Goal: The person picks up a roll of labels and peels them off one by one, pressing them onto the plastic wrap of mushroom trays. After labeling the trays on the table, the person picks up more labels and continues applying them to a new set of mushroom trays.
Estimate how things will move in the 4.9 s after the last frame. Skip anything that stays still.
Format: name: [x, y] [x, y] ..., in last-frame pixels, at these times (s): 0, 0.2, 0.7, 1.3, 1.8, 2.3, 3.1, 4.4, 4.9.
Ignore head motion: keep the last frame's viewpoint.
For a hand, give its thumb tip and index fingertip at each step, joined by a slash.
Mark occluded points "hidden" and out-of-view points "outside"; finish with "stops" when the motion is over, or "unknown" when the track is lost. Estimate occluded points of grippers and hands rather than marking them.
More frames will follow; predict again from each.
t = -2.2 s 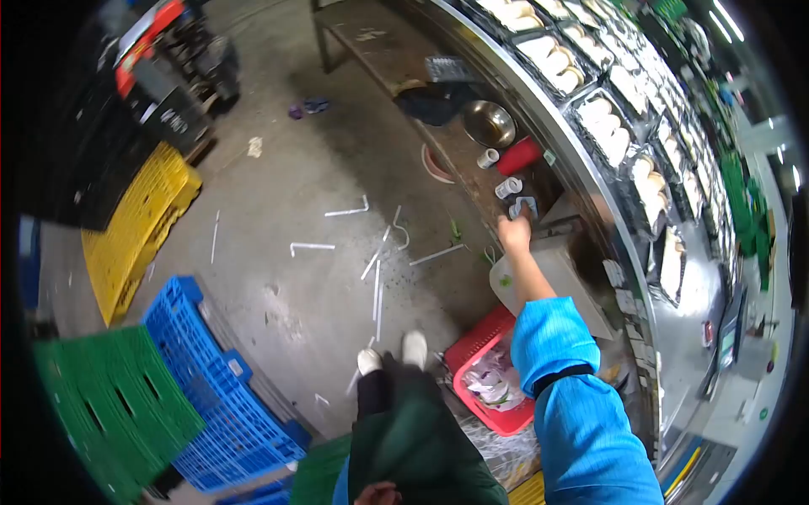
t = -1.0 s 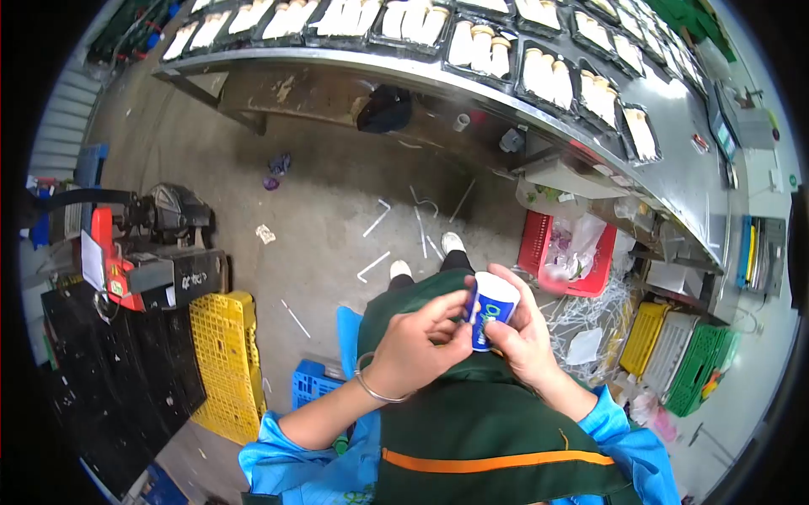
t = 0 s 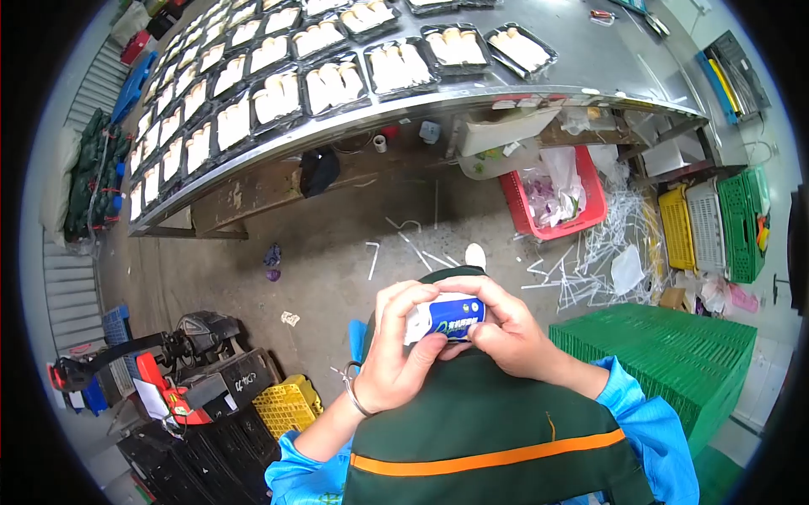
roll of blue and white labels on backing strip: [446, 318] [469, 308] [520, 292] [645, 233] [667, 201] [660, 174] [644, 97] [581, 246] [480, 323]
left hand: [446, 340]/[430, 289] [467, 331]/[458, 281] [516, 312]/[520, 263] [646, 242]/[643, 209] [672, 207]/[668, 179] [659, 178]/[650, 155] [642, 91]/[626, 92] [573, 243]/[568, 238] [509, 384]/[511, 379]
right hand: [466, 328]/[440, 284] [483, 324]/[458, 274] [530, 303]/[507, 263] [651, 237]/[632, 218] [671, 213]/[659, 187] [668, 190]/[658, 163] [660, 115]/[663, 103] [570, 204]/[545, 203] [471, 279]/[464, 284]

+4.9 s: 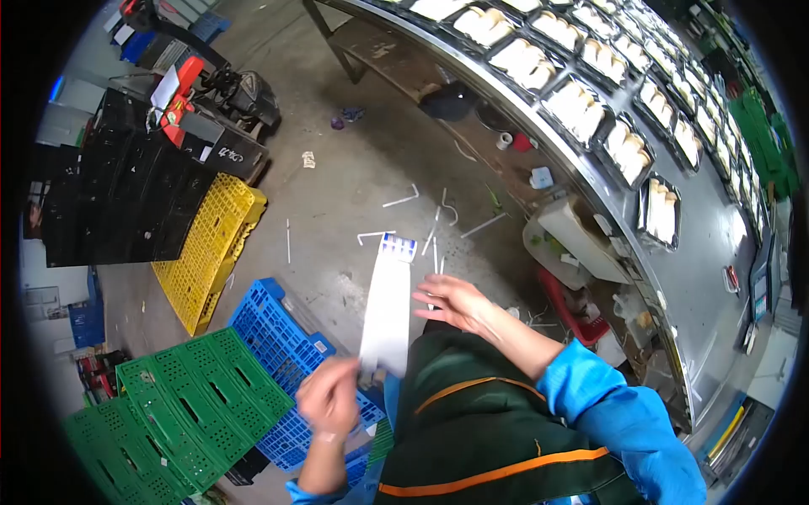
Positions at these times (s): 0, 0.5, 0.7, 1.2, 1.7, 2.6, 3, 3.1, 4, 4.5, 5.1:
roll of blue and white labels on backing strip: [388, 303] [352, 223] [467, 139] [564, 75] [608, 129] [621, 109] [514, 82] [506, 84] [607, 101] [618, 110] [621, 102]
left hand: [346, 364]/[351, 362] [109, 373]/[144, 397] [472, 121]/[474, 120] [560, 96]/[544, 62] [572, 116]/[579, 108] [615, 111]/[608, 109] [517, 89]/[505, 67] [504, 98]/[504, 77] [612, 105]/[593, 79] [617, 106]/[613, 104] [617, 101]/[613, 104]
right hand: [430, 282]/[422, 279] [488, 260]/[484, 204] [529, 183]/[532, 195] [595, 81]/[599, 67] [667, 158]/[655, 156] [635, 113]/[628, 99] [585, 98]/[588, 91] [576, 104]/[582, 94] [667, 207]/[668, 191] [673, 231]/[671, 242] [638, 114]/[632, 104]

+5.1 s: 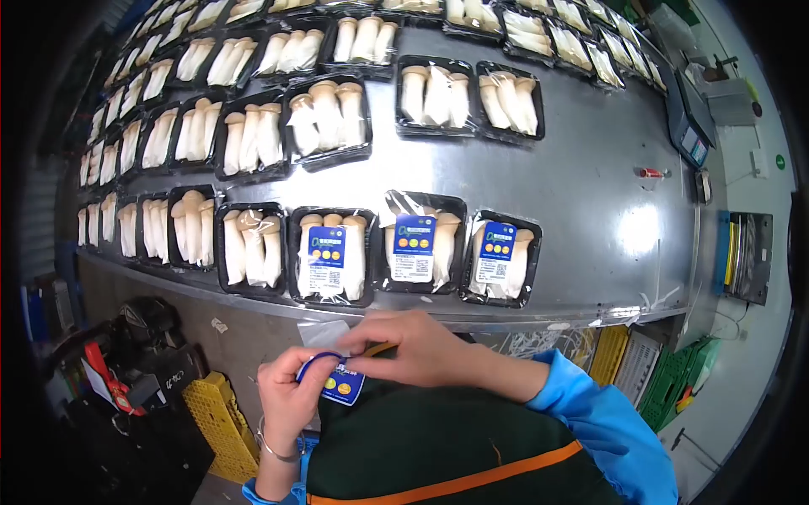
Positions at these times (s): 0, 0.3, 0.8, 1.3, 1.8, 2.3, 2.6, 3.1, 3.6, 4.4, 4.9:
roll of blue and white labels on backing strip: [331, 370] [283, 376] [153, 346] [151, 352] [127, 325] [127, 314] [106, 303] [96, 289] [121, 313] [107, 287] [95, 270]
blue and white label: hidden [270, 288] [244, 257] stops
blue and white label: hidden hidden hidden hidden hidden [106, 282] [152, 232] stops
blue and white label: hidden hidden hidden hidden hidden hidden hidden hidden hidden [92, 260] [155, 140]
left hand: [329, 359]/[330, 357] [281, 378]/[281, 369] [154, 357]/[151, 318] [158, 346]/[159, 340] [130, 350]/[126, 317] [124, 316]/[126, 318] [105, 322]/[107, 290] [99, 296]/[101, 285] [118, 326]/[125, 318] [104, 290]/[110, 293] [94, 296]/[93, 262]
right hand: [359, 370]/[346, 347] [271, 301]/[263, 273] [245, 261]/[244, 234] [146, 340]/[141, 328] [179, 231]/[173, 205] [103, 270]/[103, 266] [150, 231]/[151, 209] [93, 294]/[90, 274] [107, 225]/[112, 212] [81, 246]/[79, 240] [148, 144]/[143, 117]

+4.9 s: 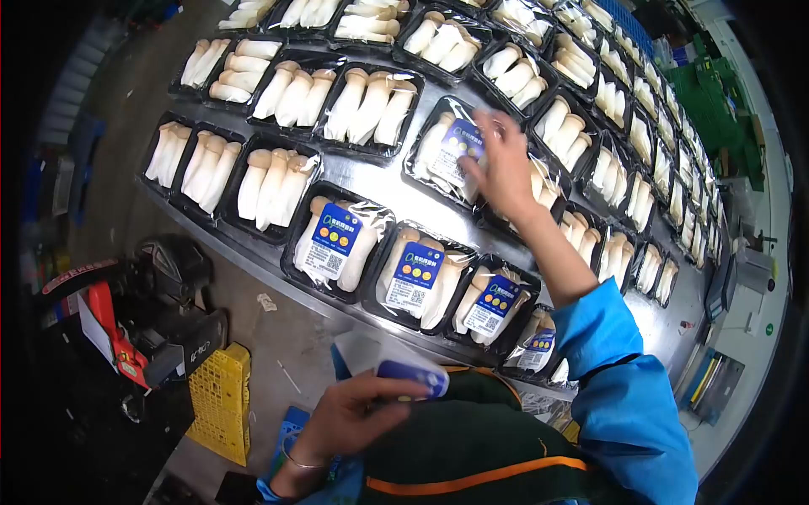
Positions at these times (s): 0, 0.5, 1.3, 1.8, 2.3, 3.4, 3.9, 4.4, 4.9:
roll of blue and white labels on backing strip: [402, 372] [466, 369] [502, 396] [561, 413] [570, 411] [594, 380] [634, 392] [629, 393] [660, 352]
blue and white label: hidden hidden hidden hidden hidden [679, 331] [615, 265] stops
blue and white label: hidden hidden hidden hidden hidden hidden hidden [653, 385] [647, 267]
left hand: [402, 417]/[413, 366] [465, 366]/[470, 346] [496, 428]/[496, 343] [558, 403]/[556, 389] [557, 448]/[575, 393] [591, 405]/[585, 398] [617, 417]/[642, 379] [626, 408]/[618, 401] [662, 378]/[658, 318]
right hand: [467, 162]/[479, 119] [596, 297]/[598, 281] [528, 205]/[535, 168] [580, 409]/[584, 387] [585, 255]/[599, 224] [708, 328]/[714, 319] [618, 279]/[634, 257] [683, 376]/[684, 370] [655, 267]/[663, 254]

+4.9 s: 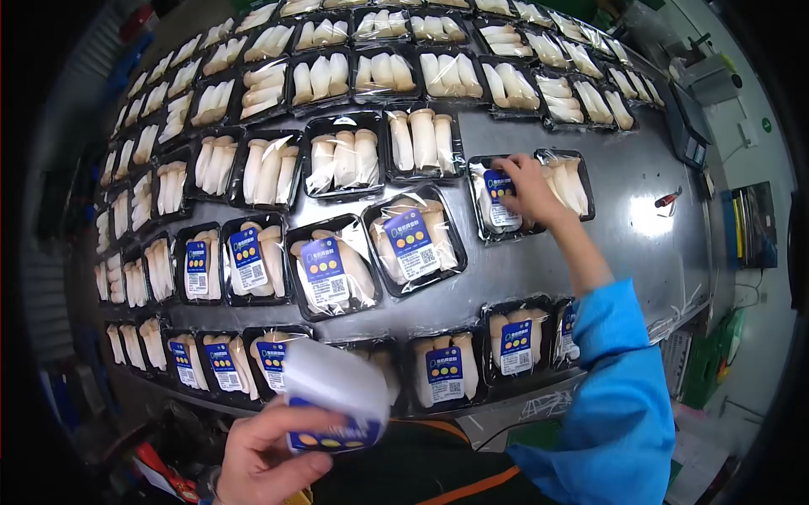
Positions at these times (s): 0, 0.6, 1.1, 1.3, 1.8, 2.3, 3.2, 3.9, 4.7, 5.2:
roll of blue and white labels on backing strip: [334, 401] [367, 404] [362, 368] [379, 378] [284, 389] [293, 400] [290, 405] [309, 419] [267, 418] [218, 442]
blue and white label: hidden [597, 166] [562, 186] stops
left hand: [321, 448]/[278, 356] [372, 416]/[370, 408] [331, 402]/[336, 378] [343, 420]/[351, 382] [298, 442]/[240, 354] [282, 429]/[287, 411] [279, 448]/[285, 418] [296, 430]/[296, 422] [259, 423]/[263, 410] [214, 460]/[215, 454]
right hand: [503, 193]/[501, 168] [616, 168]/[616, 150] [565, 193]/[573, 169] [490, 279]/[480, 244] [426, 141]/[421, 117] [322, 366]/[293, 303] [453, 129]/[452, 115] [450, 152]/[452, 150] [463, 363]/[444, 352] [158, 365]/[158, 353]

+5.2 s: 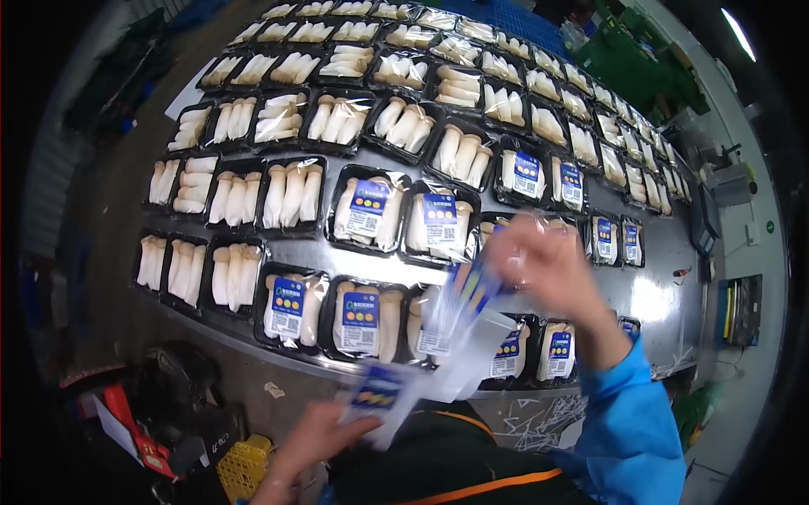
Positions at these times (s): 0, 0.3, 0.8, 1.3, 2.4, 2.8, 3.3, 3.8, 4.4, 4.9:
roll of blue and white labels on backing strip: [383, 401] [244, 406] [235, 364] [192, 367] [129, 340] [84, 395] [199, 348] [167, 302] [238, 307] [232, 300]
blue and white label: [463, 300] [465, 152] stops
blue and white label: hidden hidden hidden hidden hidden hidden [214, 170] [266, 188] [274, 179] [274, 179]
blue and white label: hidden hidden hidden hidden hidden hidden hidden hidden [366, 80] [399, 118]
left hand: [374, 426]/[363, 419] [184, 462]/[177, 448] [235, 386]/[232, 372] [202, 378]/[199, 367] [125, 348]/[120, 332] unknown
right hand: [494, 264]/[489, 254] [472, 146]/[469, 134] [411, 171]/[415, 153] [191, 367]/[182, 351] [233, 381]/[233, 350] [150, 393]/[137, 374] [223, 150]/[233, 142] [287, 210]/[285, 184] [370, 68]/[375, 55] [396, 134]/[402, 116]

